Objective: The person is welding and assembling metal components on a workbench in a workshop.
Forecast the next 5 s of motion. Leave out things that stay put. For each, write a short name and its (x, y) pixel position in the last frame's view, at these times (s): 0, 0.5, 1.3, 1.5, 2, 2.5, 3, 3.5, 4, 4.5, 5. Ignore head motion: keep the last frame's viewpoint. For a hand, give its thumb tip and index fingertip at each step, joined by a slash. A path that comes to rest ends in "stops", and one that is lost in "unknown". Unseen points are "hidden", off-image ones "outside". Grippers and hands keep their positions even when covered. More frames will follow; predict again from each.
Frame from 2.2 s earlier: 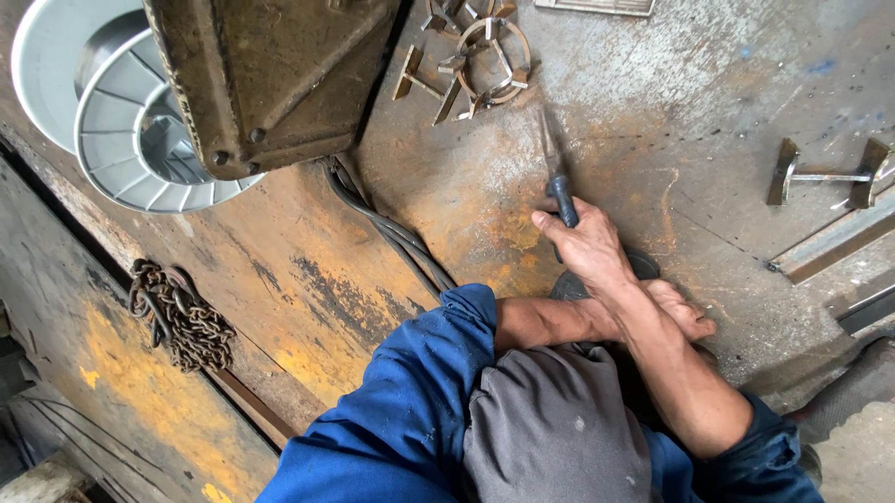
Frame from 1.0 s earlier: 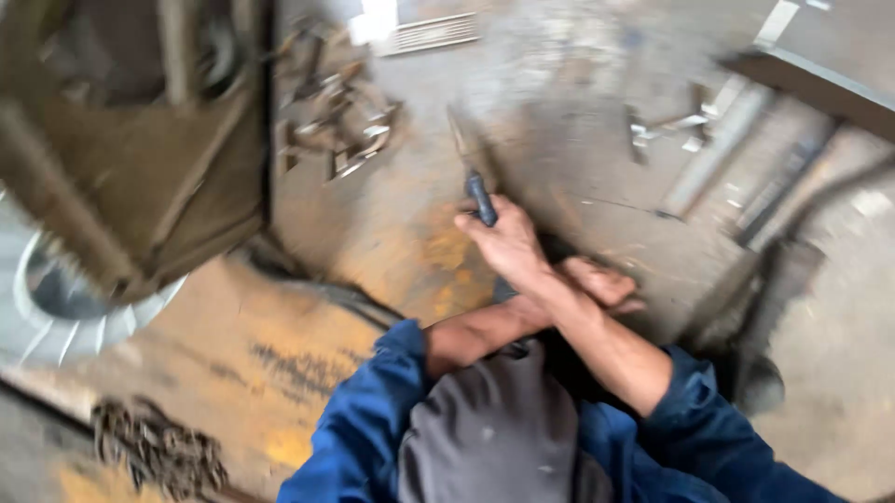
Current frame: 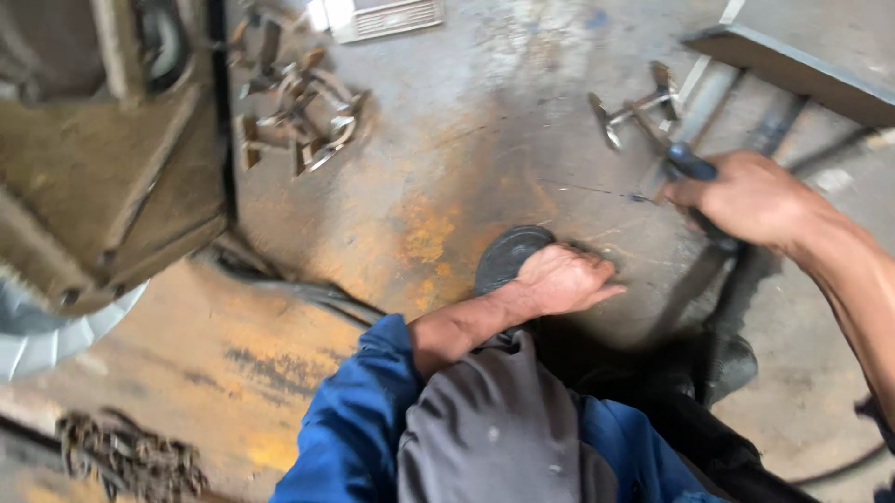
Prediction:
long-nose pliers with dark handles: (678, 156) (415, 178) (615, 127) stops
grey angle iron piece: (698, 119) (698, 119) (698, 119) (698, 119) (698, 119) (698, 119) (698, 119) (698, 119) (698, 119) (675, 81) (674, 72)
MIG welding torch with hose: (748, 272) (748, 272) (748, 272) (748, 272) outside (863, 301) (771, 270) stops
left hand: (622, 290)/(597, 274) (608, 298)/(603, 282) (642, 306)/(606, 291) (640, 305)/(603, 290) (630, 300)/(597, 286) (630, 302)/(597, 293) (652, 345)/(642, 320) (797, 407)/(789, 377) (707, 303)/(666, 282) (644, 156)/(603, 164) (654, 132)/(616, 143)
right hand: (670, 195)/(697, 214) (418, 218)/(439, 208) (738, 267)/(760, 239) (765, 301)/(811, 277) (752, 321)/(822, 262) (782, 338)/(828, 283) (834, 363)/(866, 356) (769, 324)/(837, 309) (745, 311)/(818, 286) (726, 289)/(734, 296) (718, 286)/(727, 288)

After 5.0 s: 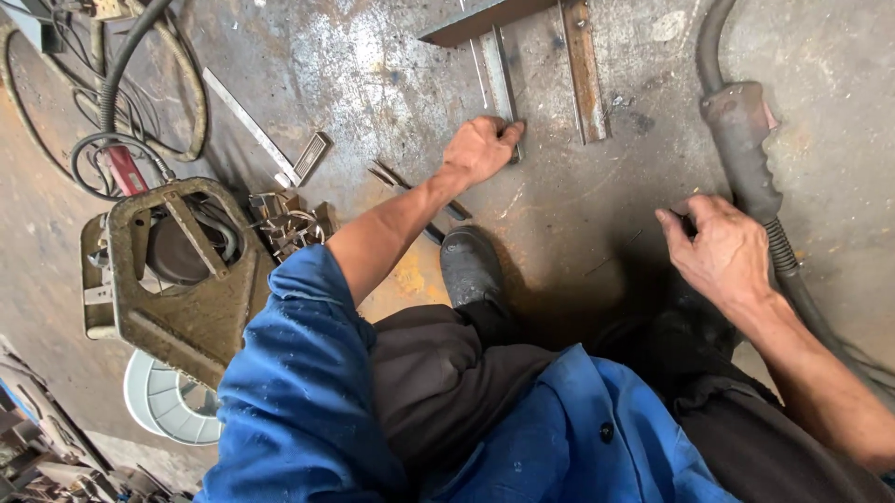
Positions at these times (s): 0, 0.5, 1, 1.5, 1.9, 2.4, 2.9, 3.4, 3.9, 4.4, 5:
grey angle iron piece: (498, 84) (495, 81) (510, 116) (510, 115) (517, 109) (555, 168) (600, 210) (630, 177) (633, 180) (654, 112) (636, 147)
rusty angle iron piece: (583, 73) (583, 73) (583, 73) (583, 73) (583, 73) (583, 73) (583, 73) (583, 73) (588, 58) (575, 6) (542, 94)
rusty rectangular steel plate: (487, 18) (487, 18) (487, 18) (487, 18) (487, 18) (487, 18) (487, 18) (487, 18) (487, 18) outside (507, 10)
left hand: (522, 127)/(511, 148) (522, 130)/(507, 148) (519, 59)/(498, 94) (523, 72)/(502, 103) (529, 83)/(511, 107) (558, 145)/(526, 183) (569, 198)/(547, 232) (577, 182)/(556, 211) (606, 109)/(577, 134) outside/(546, 31) outside
right hand: (661, 216)/(685, 210) (661, 217)/(683, 213) (659, 216)/(679, 214) (660, 213)/(680, 210) (668, 206)/(687, 203) (612, 220)/(644, 177) (625, 233)/(637, 241) (632, 216)/(644, 225) (626, 192)/(616, 223) (647, 143)/(640, 176) (636, 163)/(649, 184)

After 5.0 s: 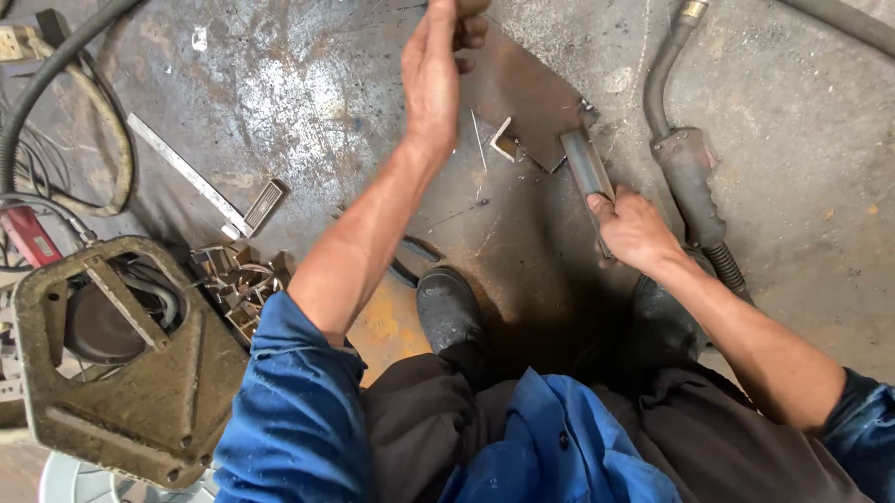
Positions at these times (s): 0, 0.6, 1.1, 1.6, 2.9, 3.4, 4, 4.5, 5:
grey angle iron piece: (589, 182) (589, 189) (654, 154) (609, 154) hidden hidden hidden hidden hidden
rusty angle iron piece: (505, 140) (628, 115) (581, 100) (603, 111) hidden hidden hidden hidden hidden
rusty rectangular steel plate: (524, 91) (524, 91) (524, 91) (524, 91) (524, 91) (524, 91) (524, 91) (523, 100) (512, 113)
left hand: (469, 5)/(498, 27) (604, 128)/(598, 104) (570, 108)/(566, 86) (586, 128)/(589, 130) (2, 268)/(26, 249) (241, 231)/(270, 227) (474, 137)/(473, 137) (514, 177)/(514, 176) (511, 154)/(523, 151)
right hand: (590, 195)/(602, 213) (588, 195)/(599, 216) (646, 173)/(626, 190) (609, 160)/(609, 138) unknown

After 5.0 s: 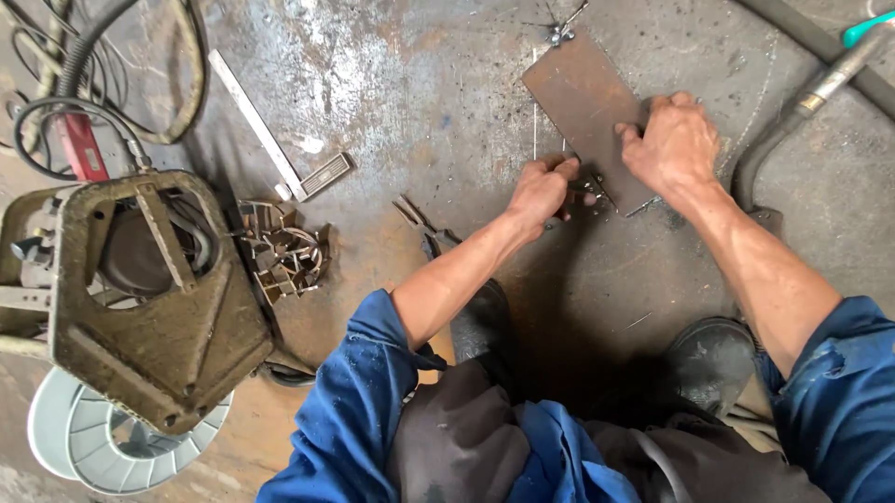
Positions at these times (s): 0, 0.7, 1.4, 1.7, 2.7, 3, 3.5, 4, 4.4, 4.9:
long-nose pliers with dark handles: (431, 233) (431, 233) (431, 233) (431, 233) (431, 233) (431, 233) (431, 233) (439, 193) (389, 132) (389, 132)
rusty rectangular steel plate: (594, 119) (603, 131) (571, 206) (608, 256) hidden hidden hidden hidden hidden hidden
MIG welding torch with hose: (762, 224) (762, 224) (762, 224) (762, 224) (762, 224) (762, 224) (762, 224) (762, 224) (762, 224) (810, 214)
left hand: (574, 161)/(582, 162) (575, 161)/(571, 169) (559, 218)/(550, 218) (581, 284)/(572, 278) (372, 219)/(404, 217) (504, 268)/(518, 254) (503, 256)/(513, 226) (432, 220)/(412, 218) (499, 204)/(496, 196) (546, 193)/(548, 187)
right hand: (621, 130)/(656, 115) (633, 119)/(657, 120) (610, 208)/(628, 201) (648, 262)/(655, 257) (703, 51)/(698, 30) (710, 21)/outside (589, 185)/(585, 142) (587, 228)/(592, 197) (748, 184)/(808, 149) (774, 221)/(894, 150)

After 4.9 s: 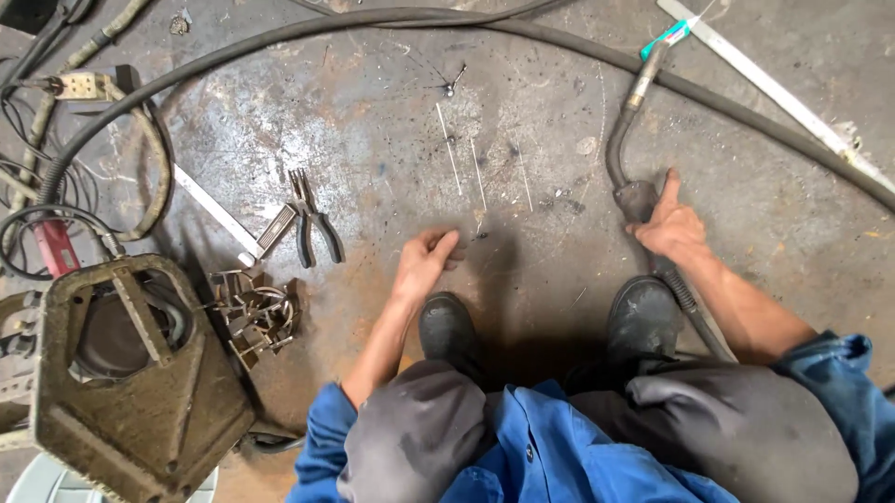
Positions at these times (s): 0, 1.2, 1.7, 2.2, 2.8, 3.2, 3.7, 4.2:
long-nose pliers with dark handles: (308, 217) (308, 217) (391, 214) (537, 231) (569, 186) (622, 129) (634, 129) (693, 111)
MIG welding torch with hose: (643, 217) (516, 279) (493, 283) (507, 280) (507, 278) (514, 289) (522, 293) (521, 291)
left hand: (451, 235)/(454, 232) (393, 244)/(387, 243) (399, 236)/(391, 237) (449, 230)/(419, 239) (457, 211)/(451, 203) (482, 231)/(480, 252) (495, 238)/(493, 246) (498, 236)/(497, 237)
right hand: (627, 229)/(680, 166) (519, 306)/(540, 292) (484, 245)/(503, 221) (531, 255)/(529, 224) (566, 227)/(566, 211) (659, 152)/(624, 134) (664, 146)/(639, 118) (746, 82)/(756, 87)

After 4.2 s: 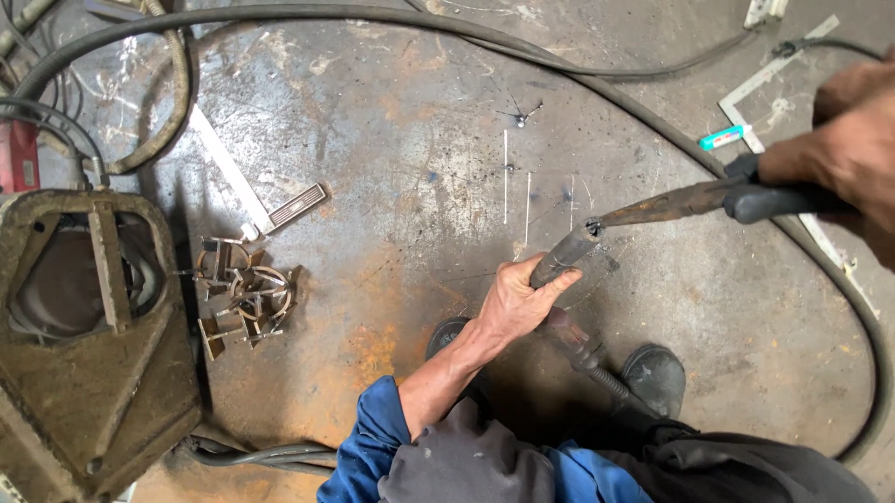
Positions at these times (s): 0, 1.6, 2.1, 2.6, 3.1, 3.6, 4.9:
long-nose pliers with dark handles: (734, 193) (672, 225) (700, 281) (683, 217) (633, 200) (560, 214) (553, 189)
MIG welding torch with hose: (571, 335) (576, 343) (570, 337) (570, 344) (559, 341) (548, 345) (545, 346)
left hand: (577, 277)/(565, 277) (580, 310)/(580, 298) (563, 288)/(553, 293) (564, 290)/(557, 299) (544, 258)/(534, 269) (509, 261)/(496, 269) (509, 263)/(507, 270)
right hand: (796, 181)/(802, 187) (731, 151)/(720, 130) (725, 327)/(736, 317) (718, 243)/(716, 188) (647, 246)/(662, 218) (560, 229)/(568, 216) (545, 216)/(556, 207)

